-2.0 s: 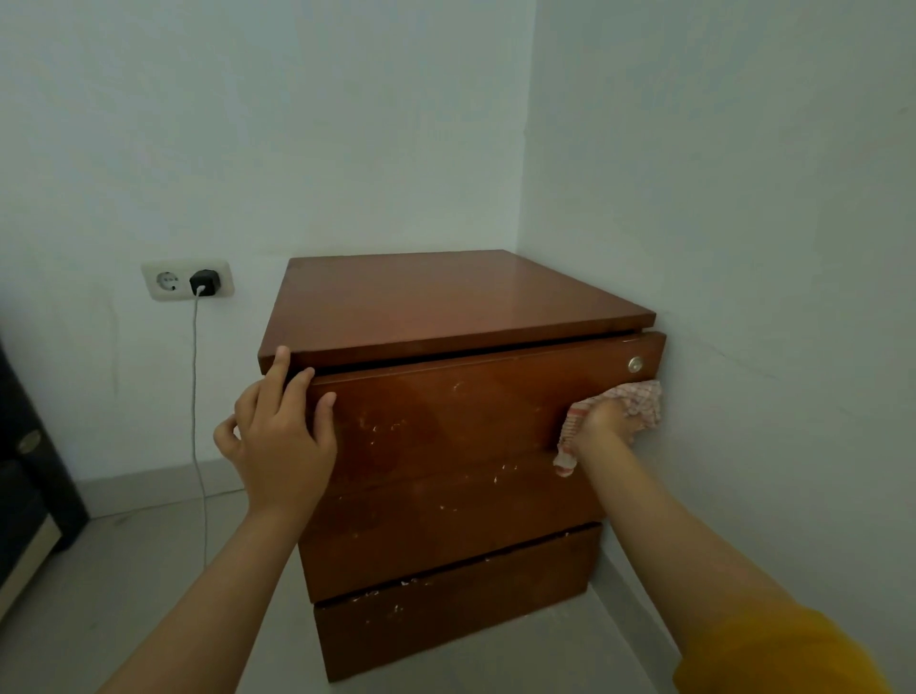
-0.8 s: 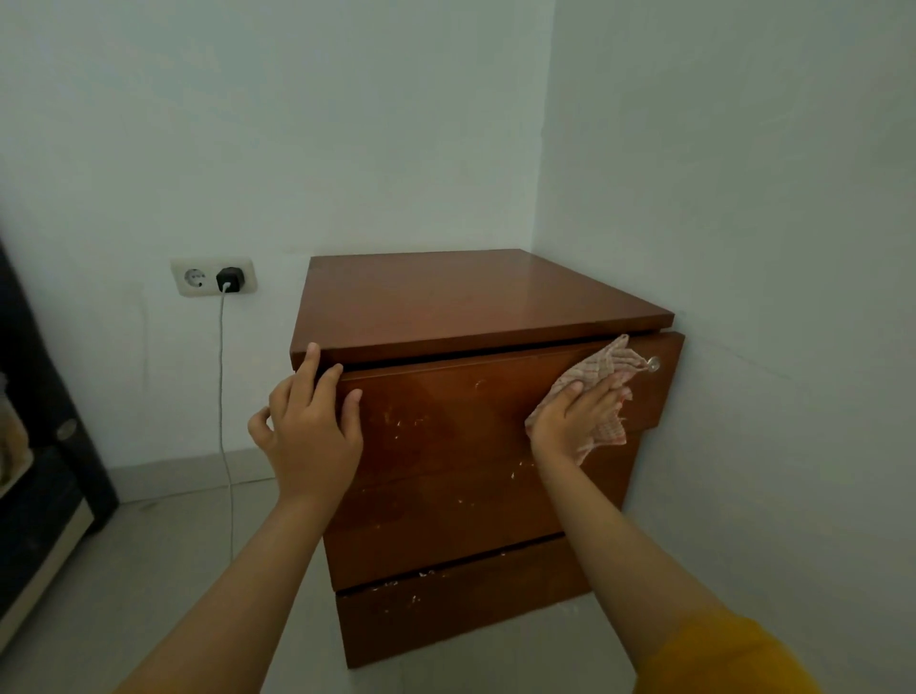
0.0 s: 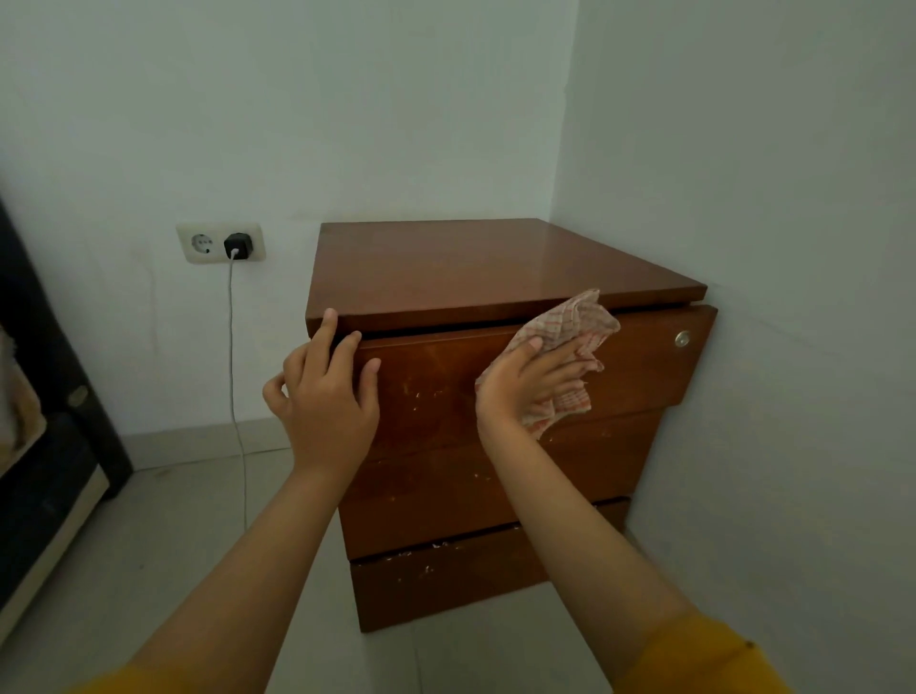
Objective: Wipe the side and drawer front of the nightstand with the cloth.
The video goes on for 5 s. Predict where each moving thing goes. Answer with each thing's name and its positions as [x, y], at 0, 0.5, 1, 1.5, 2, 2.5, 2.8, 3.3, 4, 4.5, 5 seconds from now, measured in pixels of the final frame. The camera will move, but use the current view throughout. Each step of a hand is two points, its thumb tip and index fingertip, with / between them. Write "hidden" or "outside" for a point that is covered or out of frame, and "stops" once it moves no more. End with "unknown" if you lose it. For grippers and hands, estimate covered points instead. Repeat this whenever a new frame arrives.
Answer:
pink checkered cloth: [554, 358] [521, 378] [505, 390] [490, 394] [454, 384] [435, 401] [416, 391] [399, 375] [437, 422] [412, 407] [436, 420]
left hand: [371, 362]/[353, 339] [370, 361]/[352, 337] [366, 362]/[352, 336] [357, 360]/[355, 332] [327, 370]/[338, 336] [317, 373]/[327, 339] [320, 372]/[322, 339] [312, 366]/[318, 333] [312, 363]/[318, 335] [314, 363]/[320, 334] [334, 445]/[325, 388]
right hand: [543, 338]/[583, 341] [519, 357]/[552, 375] [493, 371]/[533, 380] [458, 383]/[508, 370] [415, 365]/[481, 352] [397, 382]/[458, 374] [370, 379]/[435, 358] [350, 353]/[423, 344] [403, 406]/[462, 395] [368, 399]/[428, 375] [412, 426]/[447, 392]

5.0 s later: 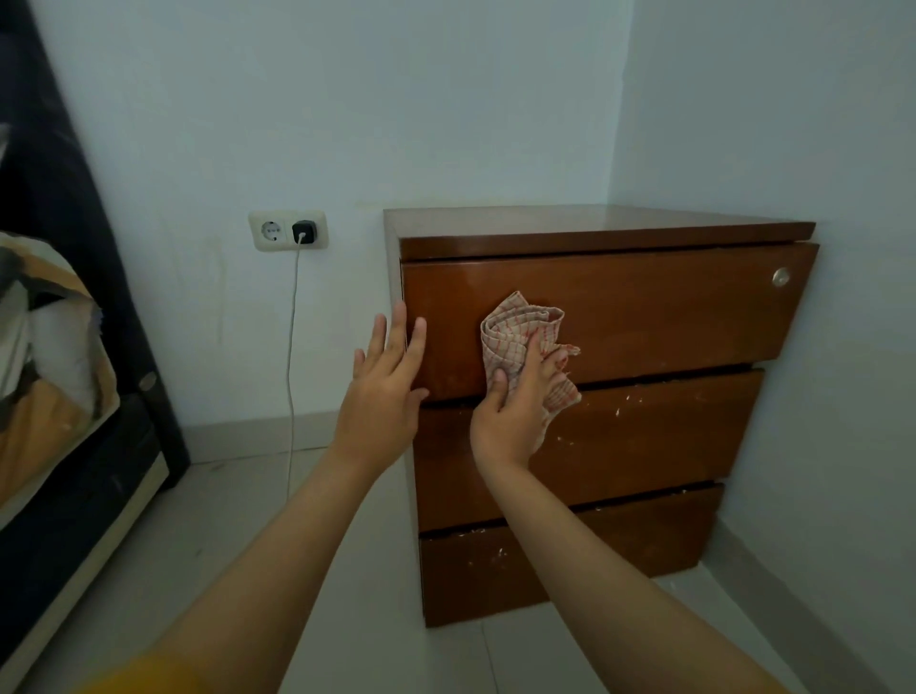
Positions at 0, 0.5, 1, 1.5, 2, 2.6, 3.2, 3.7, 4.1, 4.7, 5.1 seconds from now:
pink checkered cloth: [527, 361] [527, 362] [525, 378] [526, 377] [531, 378] [529, 381] [527, 379] [530, 387] [554, 405] [520, 437] [601, 427]
plain wooden drawer: [587, 446] [587, 446] [587, 446] [587, 446] [587, 446] [587, 446] [595, 447] [604, 456] [607, 462] stops
left hand: [419, 387]/[415, 318] [434, 397]/[414, 337] [427, 427]/[411, 375] [423, 427]/[416, 374] [432, 426]/[419, 374] [433, 422]/[412, 372] [429, 410]/[412, 368] [426, 413]/[418, 369] [430, 417]/[421, 373] [424, 418]/[416, 372] [426, 417]/[413, 371]
right hand: [500, 368]/[538, 330] [499, 372]/[537, 337] [501, 389]/[534, 351] [504, 389]/[535, 351] [507, 389]/[537, 351] [505, 391]/[535, 352] [504, 390]/[531, 351] [502, 390]/[530, 353] [531, 411]/[560, 373] [484, 443]/[475, 398] [565, 425]/[561, 390]

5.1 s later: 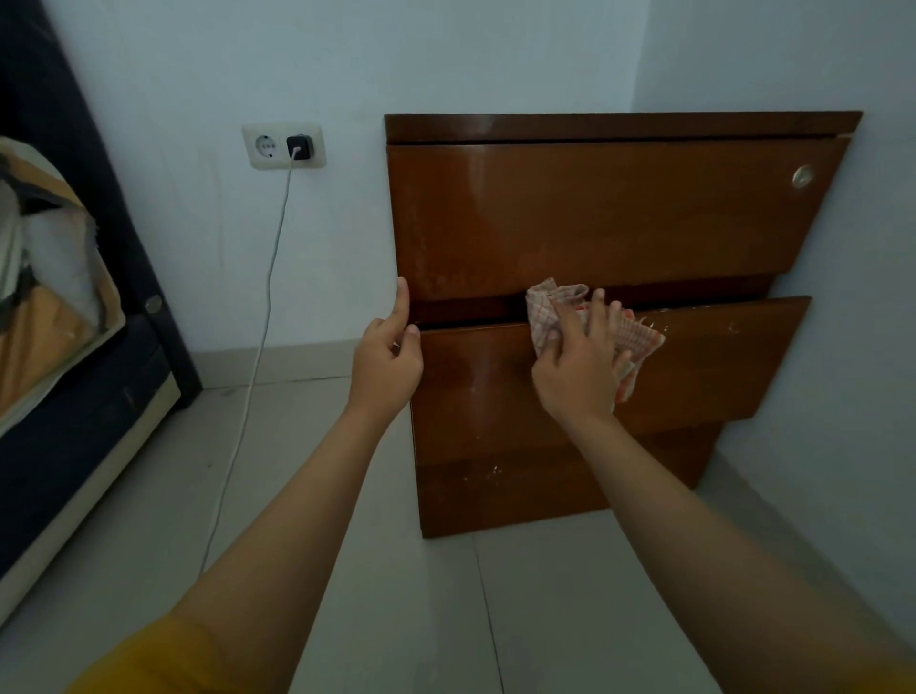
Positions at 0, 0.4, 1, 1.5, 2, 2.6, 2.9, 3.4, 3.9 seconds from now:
pink checkered cloth: [594, 336] [620, 333] [603, 332] [677, 330] [756, 329] [713, 410] [699, 389] [631, 401] [585, 332]
left hand: [412, 321]/[399, 272] [413, 325]/[389, 276] [432, 335]/[422, 303] [430, 337]/[422, 309] [433, 340]/[423, 311] [433, 341]/[430, 321] stops
right hand: [556, 334]/[555, 300] [584, 325]/[589, 295] [568, 334]/[574, 298] [647, 316]/[658, 298] [749, 302]/[765, 288] [725, 398]/[745, 406] [711, 372]/[736, 382] [620, 387]/[651, 390] [574, 314]/[619, 304]

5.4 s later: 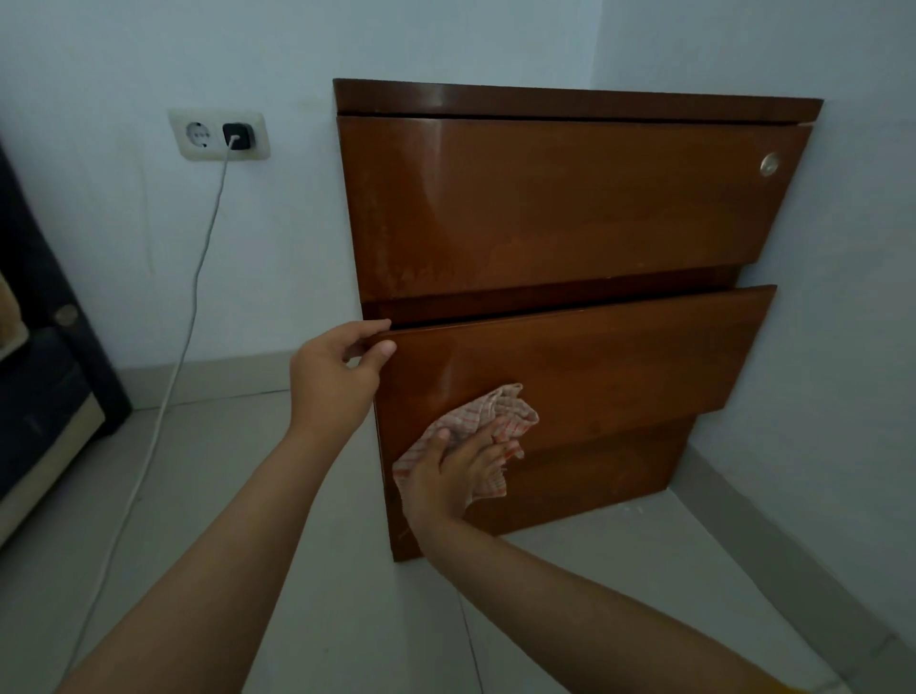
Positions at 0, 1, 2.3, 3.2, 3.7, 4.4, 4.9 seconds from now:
pink checkered cloth: [469, 441] [437, 437] [522, 403] [531, 403] [541, 436] [535, 458] [532, 460]
plain wooden drawer: [572, 381] [566, 381] [557, 363] stops
left hand: [388, 337]/[388, 316] [373, 335]/[388, 312] [394, 395]/[369, 312] [419, 514]/[390, 440] [432, 513]/[392, 448] [410, 516]/[389, 453] [406, 503]/[391, 451]
right hand: [444, 421]/[499, 416] [399, 420]/[460, 412] [499, 378]/[552, 371] [507, 383]/[560, 369] [533, 427]/[572, 405] [527, 444]/[569, 429] [526, 445]/[569, 429]

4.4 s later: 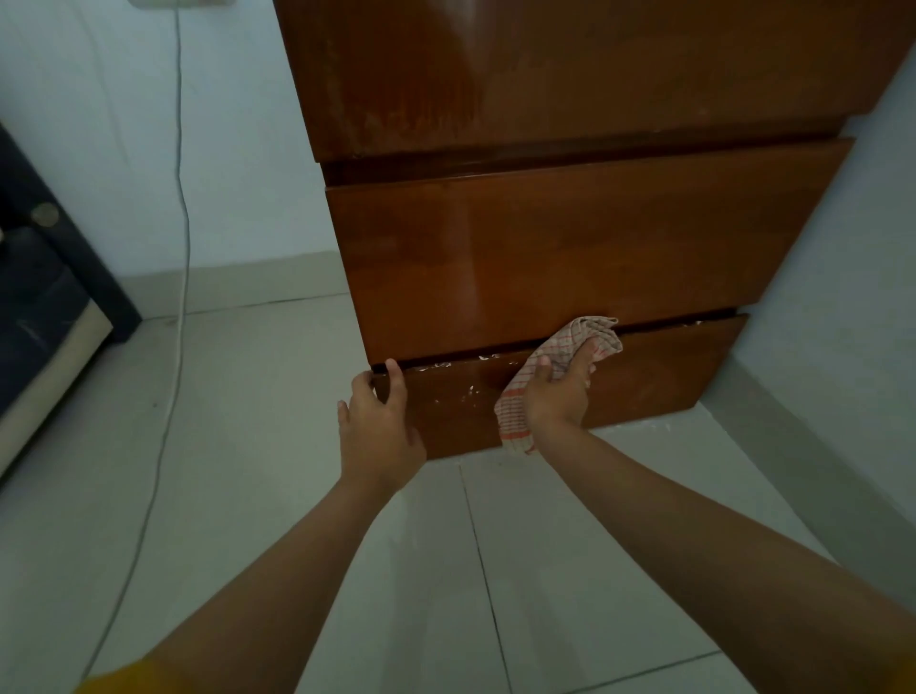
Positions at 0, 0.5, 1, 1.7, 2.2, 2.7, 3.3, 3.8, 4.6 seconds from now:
pink checkered cloth: [555, 372] [552, 374] [553, 378] [549, 378] [544, 381] [497, 368] [490, 388] [590, 371] [645, 355]
plain wooden drawer: [555, 392] [555, 392] [555, 392] [560, 399] [565, 406] [569, 413] [570, 413] [568, 414] [576, 411]
left hand: [414, 430]/[390, 365] [408, 417]/[391, 362] [401, 411]/[397, 370] [411, 410]/[400, 364] [400, 397]/[403, 367] [389, 400]/[385, 359] [390, 403]/[387, 359] [396, 408]/[383, 361] [412, 432]/[393, 376]
right hand: [548, 357]/[597, 340] [546, 358]/[597, 340] [545, 363]/[594, 345] [545, 364]/[592, 347] [538, 368]/[588, 353] [485, 381]/[512, 333] [482, 427]/[447, 375] [599, 404]/[557, 346] [650, 390]/[616, 331]

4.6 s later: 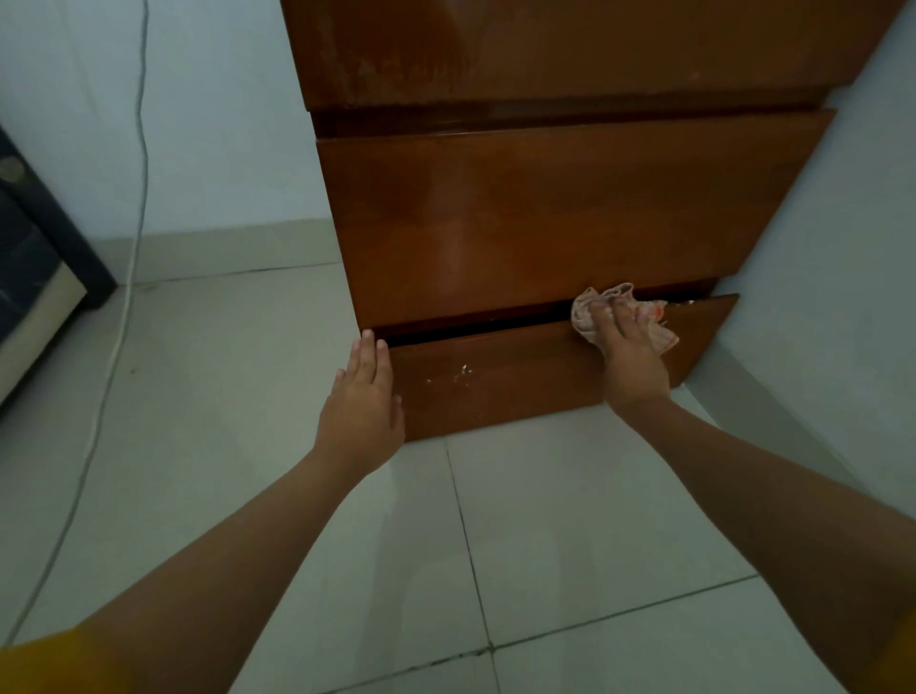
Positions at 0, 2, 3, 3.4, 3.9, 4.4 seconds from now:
pink checkered cloth: [624, 323] [660, 354] [618, 378] [577, 348] [547, 399] [636, 377]
left hand: [396, 393]/[378, 339] [401, 383]/[378, 338] [382, 391]/[377, 340] [372, 387]/[374, 345] stops
right hand: [627, 357]/[597, 300] [681, 337]/[675, 344] [645, 354]/[605, 359] [592, 312]/[600, 332] [571, 383]/[567, 401] [659, 359]/[632, 362]

